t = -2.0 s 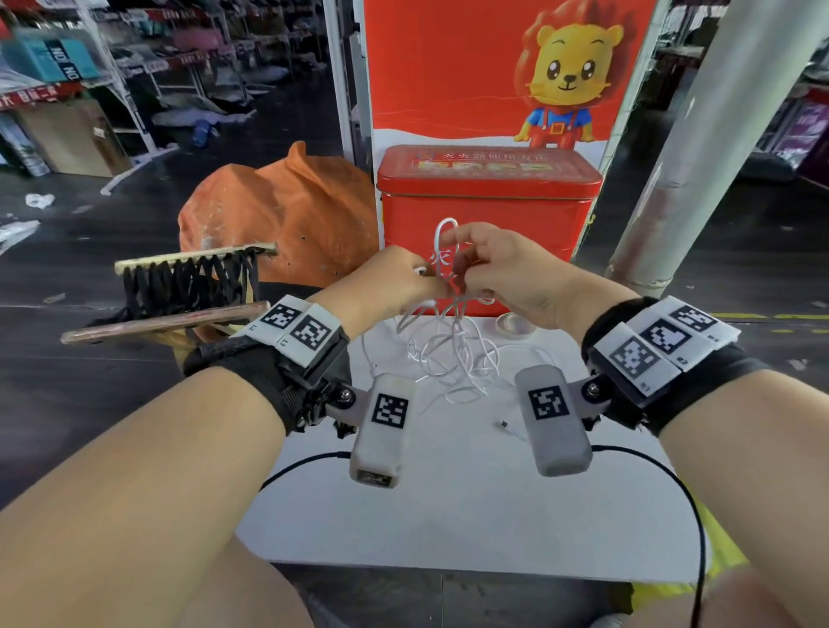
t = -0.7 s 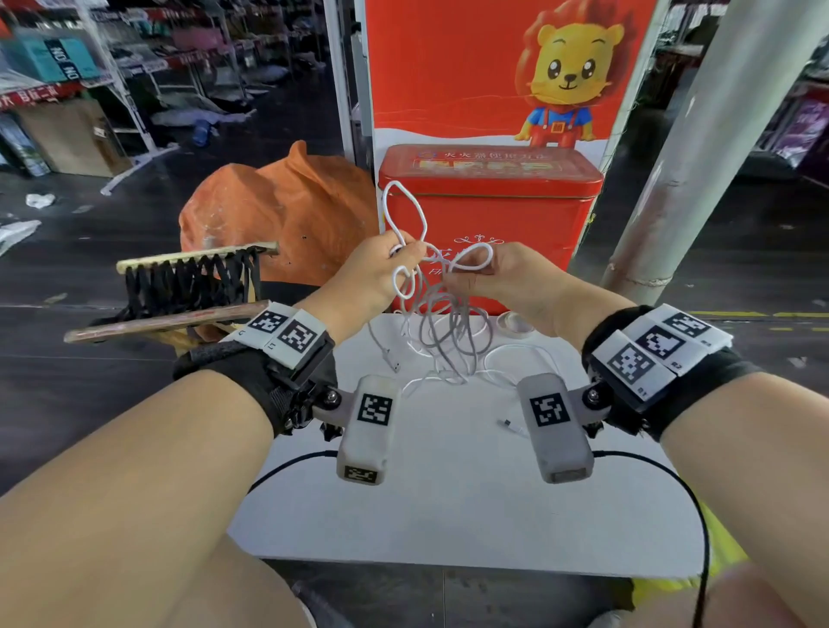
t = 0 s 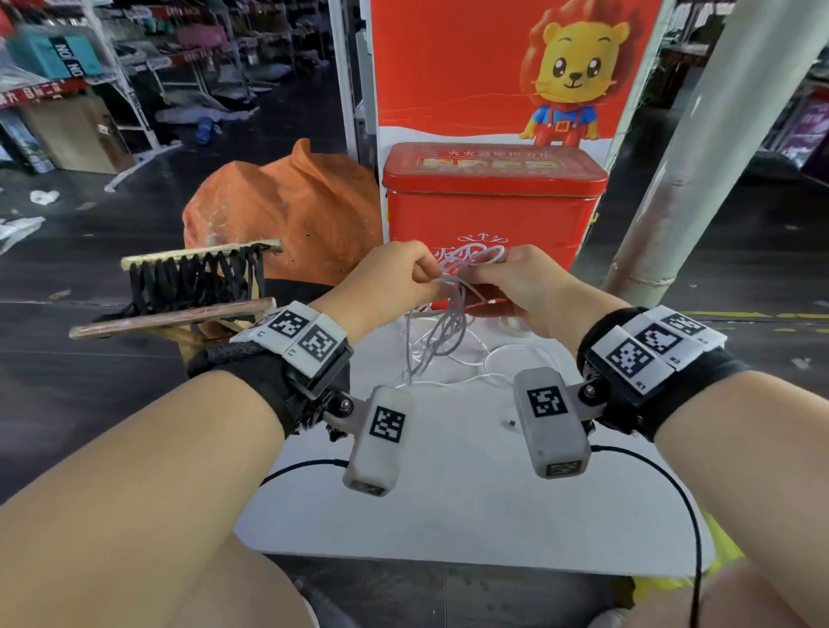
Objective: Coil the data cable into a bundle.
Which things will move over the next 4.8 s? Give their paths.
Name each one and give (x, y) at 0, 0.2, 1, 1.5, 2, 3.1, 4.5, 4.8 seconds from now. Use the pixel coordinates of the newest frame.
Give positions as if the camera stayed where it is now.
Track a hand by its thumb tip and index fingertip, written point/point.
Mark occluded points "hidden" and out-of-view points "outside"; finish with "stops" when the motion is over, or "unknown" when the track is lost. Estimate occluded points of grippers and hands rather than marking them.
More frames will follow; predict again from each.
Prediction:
white data cable: (448, 311) (447, 304) (445, 305) (472, 284) (433, 265) (475, 324) (449, 305) (443, 335)
left hand: (460, 287)/(437, 278) (454, 276)/(436, 273) (449, 283)/(437, 292) (302, 231)/(308, 238) (386, 198)/(399, 201) (472, 324)/(475, 326) (433, 269)/(434, 282) (438, 231)/(438, 251)
right hand: (454, 273)/(459, 280) (446, 288)/(448, 280) (466, 285)/(458, 282) (590, 290)/(588, 290) (415, 321)/(411, 299) (494, 213)/(497, 212) (492, 203)/(475, 230) (432, 291)/(440, 301)

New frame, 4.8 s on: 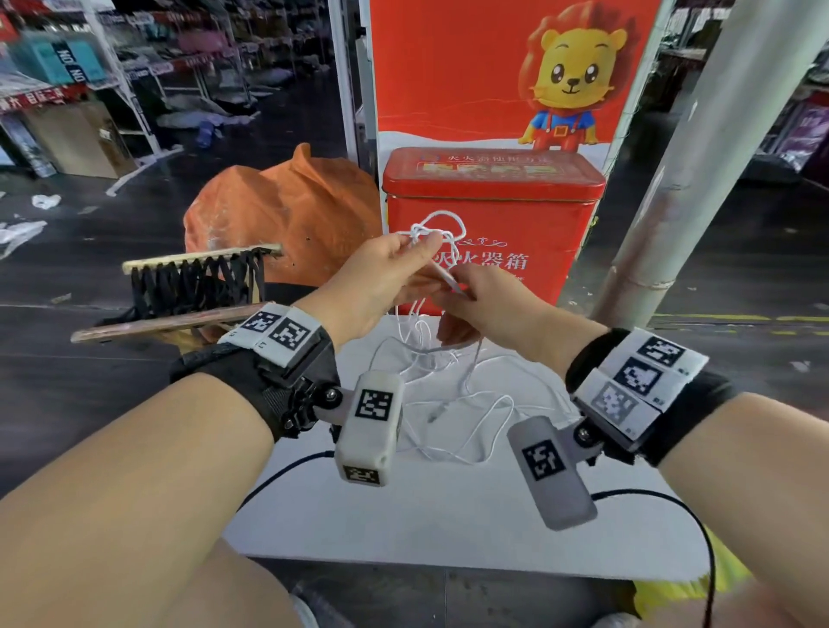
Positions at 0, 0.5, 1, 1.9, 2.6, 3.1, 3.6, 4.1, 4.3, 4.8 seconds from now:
white data cable: (443, 339) (440, 340) (443, 321) (461, 335) (464, 326) (486, 355) (472, 364) (446, 347) (438, 339) (465, 348)
left hand: (438, 236)/(438, 256) (431, 265)/(431, 277) (366, 271)/(374, 279) (424, 240)/(433, 240) (427, 259)/(435, 270) (363, 327)/(367, 329) (481, 292)/(477, 284) (384, 205)/(399, 223) (385, 195)/(380, 226) (373, 224)/(360, 228)
right hand: (432, 296)/(440, 306) (436, 291)/(432, 306) (552, 224)/(532, 234) (486, 246)/(482, 250) (482, 236)/(475, 271) (557, 200)/(550, 247) (451, 224)/(448, 266) (488, 345)/(471, 354) (501, 303)/(492, 309) (492, 267)/(486, 289)

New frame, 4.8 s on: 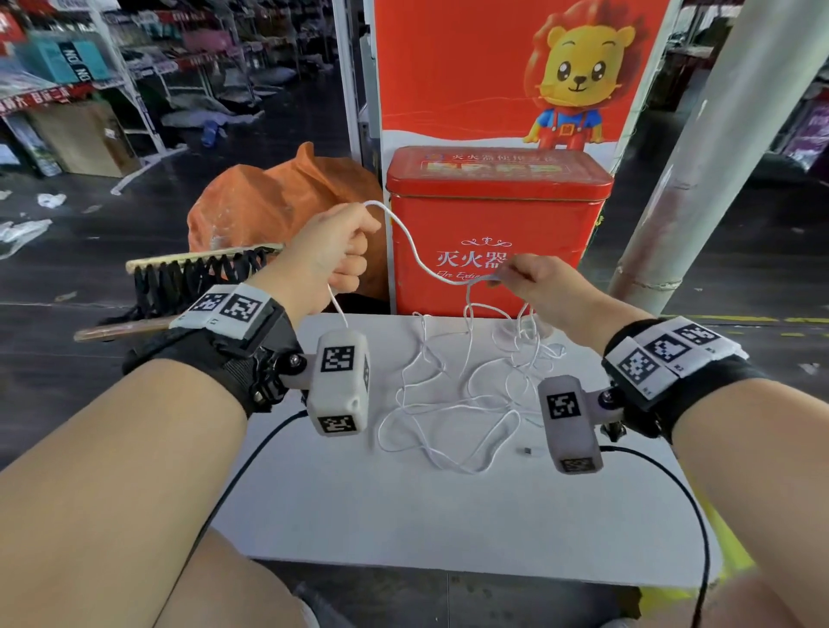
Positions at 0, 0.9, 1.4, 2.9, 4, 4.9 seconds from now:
white data cable: (469, 350) (466, 360) (468, 367) (472, 372) (480, 375) (473, 363)
left hand: (376, 223)/(363, 228) (446, 258)/(447, 281) (459, 248)/(446, 283) (386, 201)/(397, 223) (467, 252)/(457, 303) (423, 229)/(401, 257)
right hand: (497, 267)/(491, 289) (475, 225)/(475, 256) (480, 217)/(488, 241) (506, 251)/(508, 266) (456, 282)/(476, 285) (481, 251)/(490, 282)

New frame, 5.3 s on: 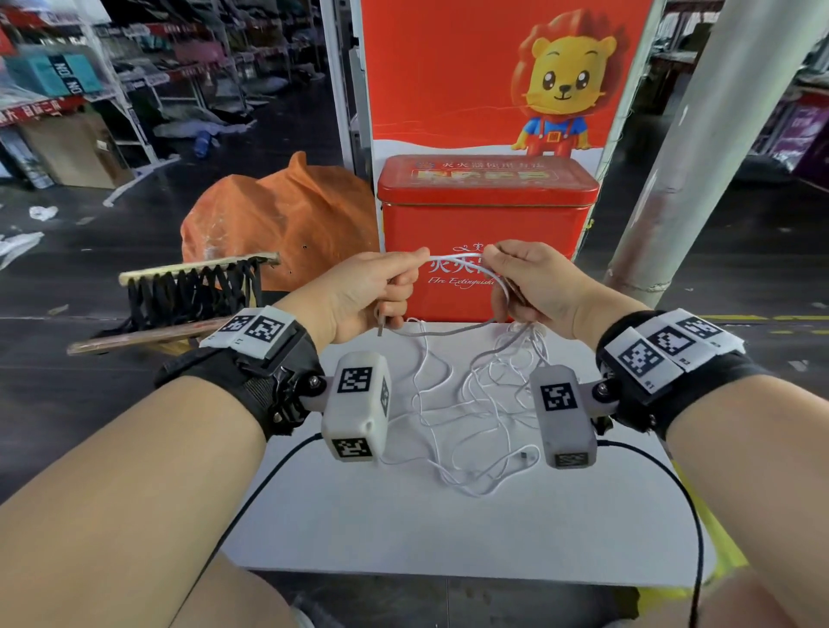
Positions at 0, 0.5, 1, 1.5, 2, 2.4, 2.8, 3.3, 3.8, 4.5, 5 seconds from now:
white data cable: (469, 369) (470, 371) (461, 365) (463, 365) (472, 344) (466, 342) (468, 362) (471, 358) (461, 369) (474, 351) (460, 367)
left hand: (433, 249)/(403, 278) (451, 262)/(452, 298) (433, 255)/(429, 278) (404, 228)/(401, 250) (303, 212)/(312, 231) (386, 221)/(393, 247) (392, 251)/(383, 264) (462, 282)/(428, 317) (432, 273)/(430, 306) (384, 271)/(399, 278) (461, 269)/(433, 217)
right hand: (485, 247)/(491, 273) (496, 244)/(498, 270) (465, 255)/(479, 281) (474, 325)/(461, 320) (523, 282)/(517, 303) (493, 274)/(491, 289) (516, 278)/(491, 285) (481, 233)/(486, 238) (444, 278)/(447, 276) (595, 199)/(578, 204) (451, 267)/(444, 279)

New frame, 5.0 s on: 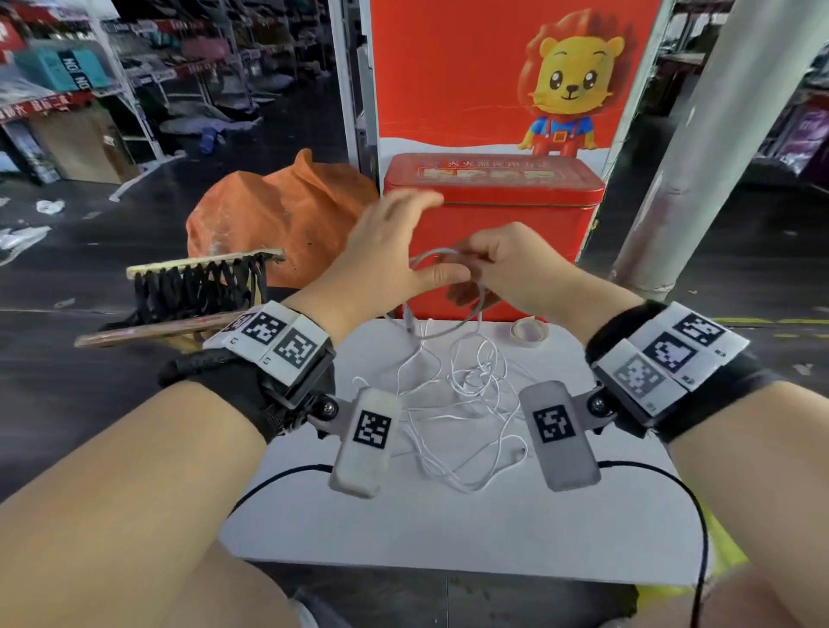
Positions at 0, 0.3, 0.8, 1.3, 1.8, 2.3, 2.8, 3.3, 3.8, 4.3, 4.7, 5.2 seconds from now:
white data cable: (464, 363) (461, 355) (464, 360) (473, 369) (465, 361) (467, 353) (449, 312) (444, 349) (487, 346) (495, 358) (483, 335) (469, 357)
left hand: (467, 265)/(439, 214) (426, 242)/(422, 274) (381, 211)/(394, 246) (455, 275)/(436, 294) (428, 238)/(428, 266) (411, 221)/(380, 244) (353, 199)/(328, 223) (382, 194)/(368, 226) (396, 224)/(375, 246) (405, 221)/(377, 242) (365, 200)/(342, 225) (436, 264)/(408, 263)
right hand: (456, 264)/(449, 276) (446, 276)/(459, 289) (488, 286)/(475, 291) (461, 264)/(458, 266) (471, 259)/(473, 288) (495, 287)/(483, 289) (543, 246)/(535, 270) (533, 334)/(544, 343) (499, 261)/(508, 282) (507, 277)/(510, 284) (533, 290)/(532, 305) (515, 252)/(493, 245)

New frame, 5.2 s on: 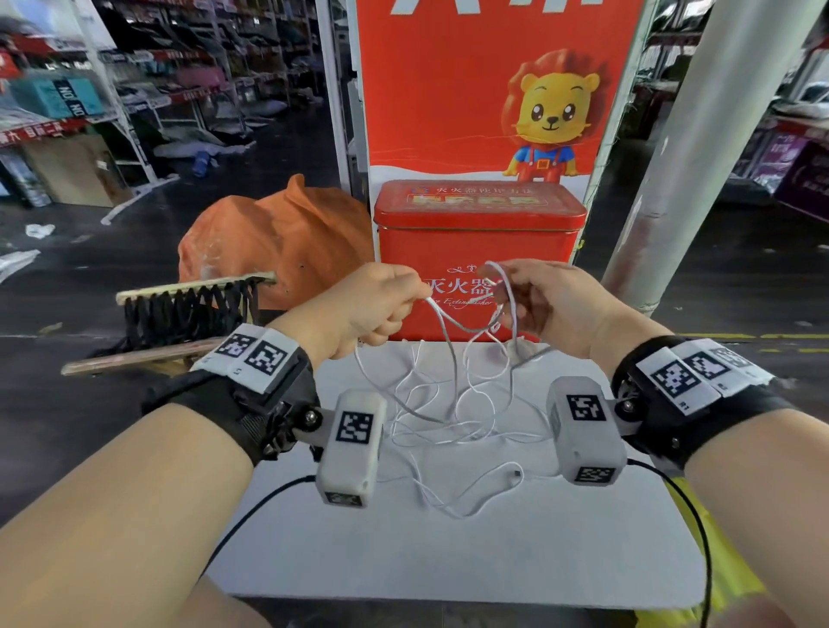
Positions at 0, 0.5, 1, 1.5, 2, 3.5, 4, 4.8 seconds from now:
white data cable: (459, 382) (454, 392) (448, 384) (479, 359) (452, 394) (442, 348) (438, 356) (443, 392)
left hand: (425, 292)/(397, 292) (459, 270)/(437, 311) (429, 287)/(426, 308) (417, 299)/(425, 308) (454, 294)/(451, 298) (381, 211)/(387, 244) (323, 233)/(343, 256) (430, 309)/(427, 327)
right hand: (501, 278)/(480, 273) (463, 306)/(454, 325) (451, 306)/(465, 328) (589, 231)/(571, 240) (450, 326)/(447, 341) (489, 283)/(496, 299) (450, 325)/(445, 323) (427, 346)/(435, 275)

